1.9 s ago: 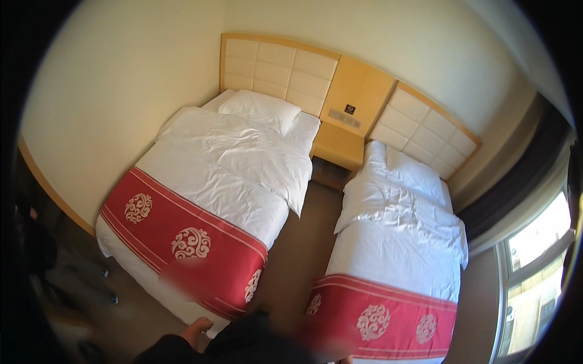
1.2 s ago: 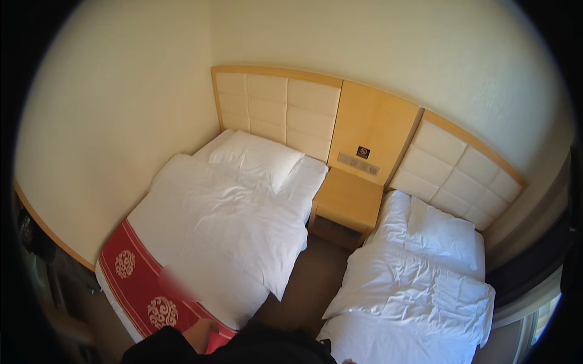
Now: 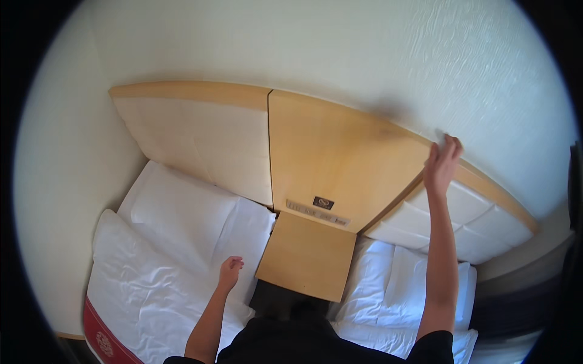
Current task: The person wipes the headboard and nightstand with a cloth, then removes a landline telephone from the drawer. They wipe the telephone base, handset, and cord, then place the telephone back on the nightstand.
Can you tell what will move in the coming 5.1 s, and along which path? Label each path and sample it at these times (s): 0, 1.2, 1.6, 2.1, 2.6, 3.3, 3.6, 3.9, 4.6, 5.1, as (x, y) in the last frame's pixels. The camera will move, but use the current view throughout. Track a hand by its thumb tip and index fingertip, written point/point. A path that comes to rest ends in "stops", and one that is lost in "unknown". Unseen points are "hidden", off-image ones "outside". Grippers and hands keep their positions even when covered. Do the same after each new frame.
white wiping cloth: hidden (309, 115) (411, 143) (430, 166) (398, 192) (364, 228) (363, 281) (353, 334) (364, 320) (483, 193)
left hand: (238, 263)/(241, 259) (270, 125)/(263, 103) (330, 138)/(322, 107) (357, 148)/(350, 116) (357, 152)/(348, 115) (342, 150)/(344, 111) (338, 145)/(346, 115) (369, 213)/(385, 188) (378, 192)/(394, 166) (396, 166)/(408, 146)
right hand: (437, 145)/(447, 134) (306, 122)/(316, 111) (404, 146)/(414, 138) (431, 164)/(438, 161) (403, 188)/(406, 190) (371, 220)/(373, 224) (367, 277)/(365, 275) (359, 335)/(358, 329) (373, 319)/(373, 311) (476, 199)/(488, 188)

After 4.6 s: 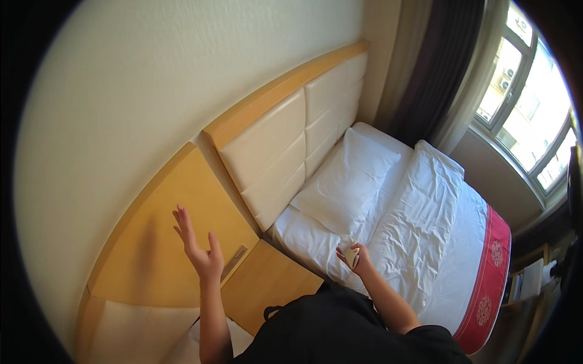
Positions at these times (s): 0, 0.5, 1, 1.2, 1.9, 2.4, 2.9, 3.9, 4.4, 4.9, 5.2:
white wiping cloth: (350, 255) (262, 99) (207, 122) (218, 115) (252, 95) (282, 76) (247, 103) (345, 49) (307, 63) (357, 45) (318, 57)
left hand: (208, 233)/(184, 207) (185, 203)/(168, 182) (199, 147)/(195, 133) (216, 133)/(214, 123) (218, 134)/(211, 129) (223, 133)/(214, 132) (216, 143)/(211, 137) unknown
right hand: (352, 246)/(343, 243) (265, 110)/(261, 89) (207, 129)/(207, 120) (208, 135)/(212, 129) (251, 105)/(257, 97) (277, 91)/(274, 89) (253, 117)/(247, 108) (348, 47)/(345, 51) (308, 71)/(304, 73) (360, 44)/(356, 46) (323, 59)/(319, 64)

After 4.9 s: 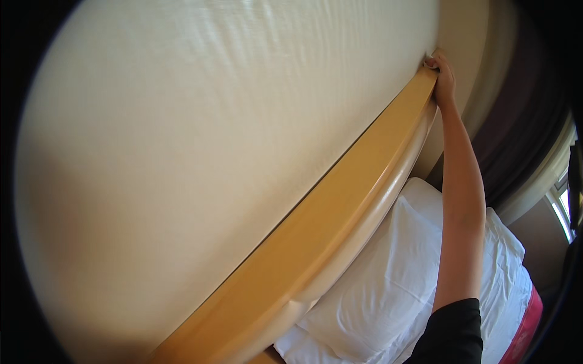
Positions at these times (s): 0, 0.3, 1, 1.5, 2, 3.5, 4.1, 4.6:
white wiping cloth: (431, 60) (359, 127) (121, 351) outside outside outside outside outside
right hand: (438, 57)/(429, 61) (380, 149)/(361, 142) (134, 359)/(120, 354) outside outside outside outside outside

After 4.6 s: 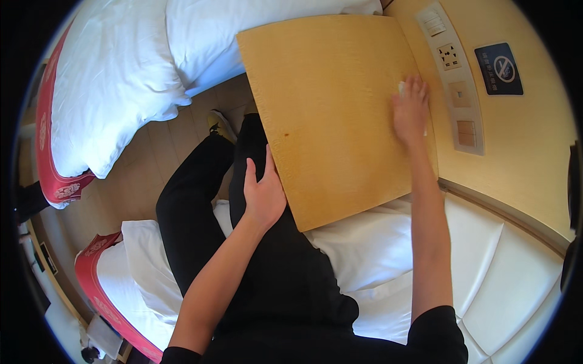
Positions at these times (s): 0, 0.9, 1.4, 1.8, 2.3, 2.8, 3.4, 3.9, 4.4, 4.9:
white wiping cloth: (404, 93) (387, 53) (276, 70) (303, 30) (373, 51) (285, 160) hidden hidden (335, 163) hidden
left hand: (248, 157)/(281, 143) (250, 161)/(278, 148) (254, 163)/(278, 150) (256, 166)/(276, 154) (256, 162)/(279, 149) (259, 153)/(283, 140) (293, 152)/(281, 140) (296, 157)/(272, 137) (289, 160)/(268, 140) (302, 153)/(283, 136)
right hand: (391, 95)/(408, 77) (377, 57)/(391, 40) (237, 88)/(246, 49) (286, 40)/(288, 13) (333, 32)/(355, 11) (273, 170)/(275, 137) (384, 142)/(394, 114) (363, 150)/(382, 125) (329, 178)/(339, 146) (407, 115)/(418, 100)

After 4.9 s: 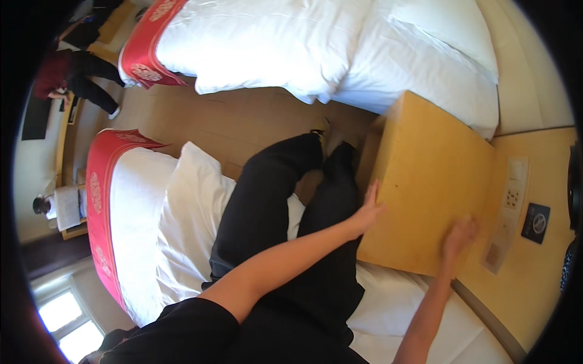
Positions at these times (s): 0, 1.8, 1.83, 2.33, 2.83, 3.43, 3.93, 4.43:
white wiping cloth: hidden (430, 207) (429, 210) (425, 210) (432, 203) (428, 200) (428, 201) (411, 221)
wooden nightstand drawer: (379, 164) (379, 164) (379, 164) (377, 163) (353, 157) (339, 154) stops
beige telephone base: hidden hidden hidden hidden (365, 181) (365, 181) (354, 180) (343, 172)
left hand: (383, 203)/(375, 181) (386, 154)/(375, 160) (385, 158)/(376, 165) (379, 179)/(369, 182) (351, 170)/(342, 151) (351, 173)/(357, 154) (338, 153)/(344, 150) (322, 150)/(335, 152)
right hand: (459, 222)/(472, 216) (417, 212)/(439, 201) (417, 212)/(439, 202) (412, 212)/(437, 205) (421, 208)/(443, 197) stops

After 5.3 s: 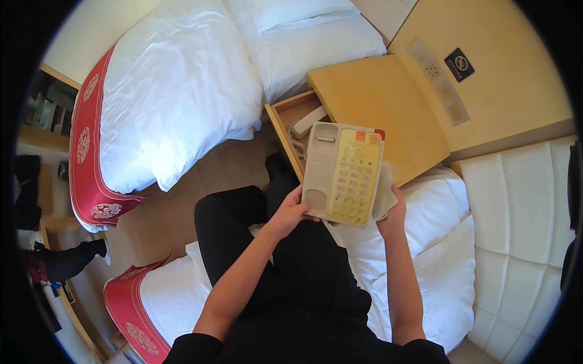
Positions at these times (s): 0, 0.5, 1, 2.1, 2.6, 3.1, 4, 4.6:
white wiping cloth: (385, 191) hidden hidden hidden hidden hidden (381, 236) (374, 225)
beige telephone base: (343, 174) (387, 198) (390, 220) (473, 273) (434, 222) (338, 238) (337, 236) (344, 266)
beige corded telephone handset: (310, 120) (310, 120) (332, 131) (374, 109) stops
left hand: (311, 207)/(317, 181) (348, 216)/(357, 194) (337, 147)/(326, 135) (373, 115)/(369, 111) (349, 186)/(363, 202) (308, 243)/(320, 217) (320, 241)/(330, 223) (315, 271)/(335, 237)
right hand: (395, 183)/(380, 175) (417, 205)/(400, 198) (423, 234)/(407, 225) (465, 281)/(460, 260) (461, 250)/(446, 230) (402, 237)/(393, 208) (394, 267)/(393, 198) (391, 216)/(342, 196)

